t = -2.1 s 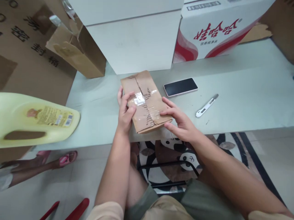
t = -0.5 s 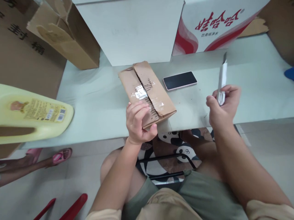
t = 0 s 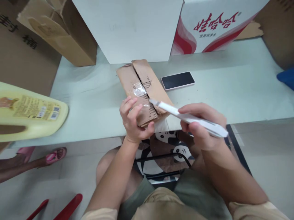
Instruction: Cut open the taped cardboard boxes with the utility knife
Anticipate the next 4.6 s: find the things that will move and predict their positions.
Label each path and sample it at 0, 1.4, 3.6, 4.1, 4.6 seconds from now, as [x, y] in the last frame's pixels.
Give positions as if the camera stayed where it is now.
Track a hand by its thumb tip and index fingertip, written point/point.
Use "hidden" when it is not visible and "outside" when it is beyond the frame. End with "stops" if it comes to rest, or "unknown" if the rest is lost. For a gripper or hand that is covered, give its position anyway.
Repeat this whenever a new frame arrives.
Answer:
small taped brown cardboard box: [144, 92] [146, 89] [135, 92] [141, 99] [137, 108]
white utility knife: hidden [177, 130] [205, 99] stops
left hand: [154, 124]/[144, 107] [156, 118]/[150, 106] unknown

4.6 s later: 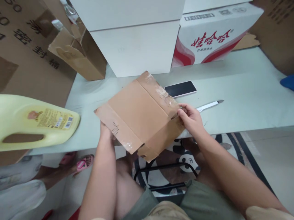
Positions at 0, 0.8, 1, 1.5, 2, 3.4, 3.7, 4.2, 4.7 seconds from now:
small taped brown cardboard box: [142, 116] [143, 103] [139, 106] [279, 72] [246, 38] stops
small taped brown cardboard box: [81, 55] [81, 55] [81, 55] [81, 55] [81, 55] [87, 86] [138, 114] [149, 112] [150, 113]
left hand: [109, 108]/[116, 109] [116, 111]/[116, 107] [117, 110]/[114, 106] [130, 105]/[133, 100] [132, 103]/[139, 103] [66, 121]/[70, 119] [92, 114]/[105, 103] [121, 103]/[122, 99] [125, 102]/[124, 97]
right hand: [176, 110]/[174, 107] [177, 105]/[179, 109] [171, 114]/[173, 117] [270, 114]/[276, 126] [264, 63]/[266, 62] [103, 92]/[109, 95] [168, 119]/[173, 121] [175, 116]/[174, 109] [177, 118]/[175, 111]

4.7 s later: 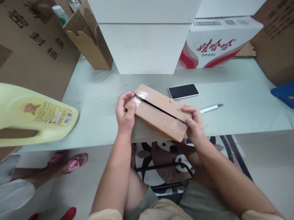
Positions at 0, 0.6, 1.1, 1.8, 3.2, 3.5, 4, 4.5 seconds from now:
small taped brown cardboard box: [158, 112] [161, 112] [167, 113] [167, 104] hidden [145, 107] [149, 105] [153, 99]
white utility knife: [210, 109] [210, 109] [210, 109] [210, 109] [210, 109] [205, 106] [201, 104] [189, 130]
left hand: [136, 100]/[132, 95] [136, 99]/[134, 92] [137, 100]/[142, 94] [142, 104]/[143, 121] unknown
right hand: [186, 118]/[182, 112] [187, 120]/[183, 114] [189, 125]/[182, 110] [177, 129]/[180, 105] [186, 108]/[187, 102] [193, 111]/[196, 113] [206, 113]/[206, 108] [194, 135]/[188, 136]

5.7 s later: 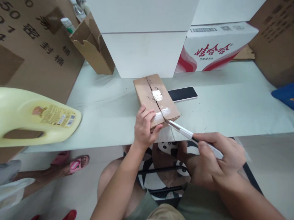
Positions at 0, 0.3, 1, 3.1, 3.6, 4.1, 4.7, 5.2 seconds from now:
small taped brown cardboard box: [156, 101] [155, 102] [142, 99] [140, 101] [239, 92] [242, 71] [245, 53] [245, 53]
small taped brown cardboard box with script lettering: [94, 48] [94, 48] [94, 48] [94, 48] [94, 48] [94, 48] [94, 48] [88, 51]
white utility knife: [193, 137] [201, 120] [206, 107] stops
left hand: [163, 126]/[156, 114] [159, 123]/[149, 108] [129, 113]/[117, 107] [109, 104]/[118, 104] [125, 108]/[130, 106] [133, 105]/[136, 105] [119, 109]/[122, 111] [109, 108]/[114, 111]

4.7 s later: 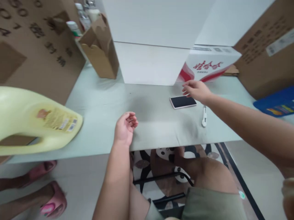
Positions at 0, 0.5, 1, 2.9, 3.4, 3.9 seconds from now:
small taped brown cardboard box with script lettering: [101, 50] [97, 56] [125, 102] [170, 101] [178, 105] [167, 108]
left hand: [129, 113]/[132, 115] [119, 112]/[123, 115] [71, 123]/[80, 115] [140, 107]/[144, 114] [146, 110]/[143, 110] [156, 118]/[157, 113]
right hand: [181, 88]/[182, 87] [95, 60]/[98, 64] [155, 101]/[159, 110] [192, 117]/[177, 108] [188, 119]/[179, 110] [177, 125]/[171, 113]

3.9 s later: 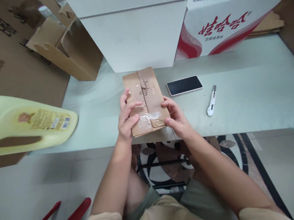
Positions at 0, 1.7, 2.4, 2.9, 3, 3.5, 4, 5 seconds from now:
small taped brown cardboard box with script lettering: [146, 101] hidden hidden hidden hidden [195, 121] [142, 103] [145, 102]
white utility knife: [212, 101] [189, 146] [190, 146] [190, 146] [197, 151] [207, 107] [211, 100] [211, 100]
left hand: [138, 114]/[142, 107] [145, 121]/[156, 116] [146, 121]/[157, 117] [147, 121]/[158, 117] [147, 120]/[158, 117] [145, 116]/[155, 114] [107, 109]/[114, 107] [105, 113]/[111, 109]
right hand: [163, 121]/[159, 106] [194, 155]/[183, 152] [193, 146]/[184, 146] [196, 148]/[186, 148] [197, 149]/[187, 148] [199, 124]/[194, 118] [178, 115]/[177, 107] [166, 108]/[172, 103]

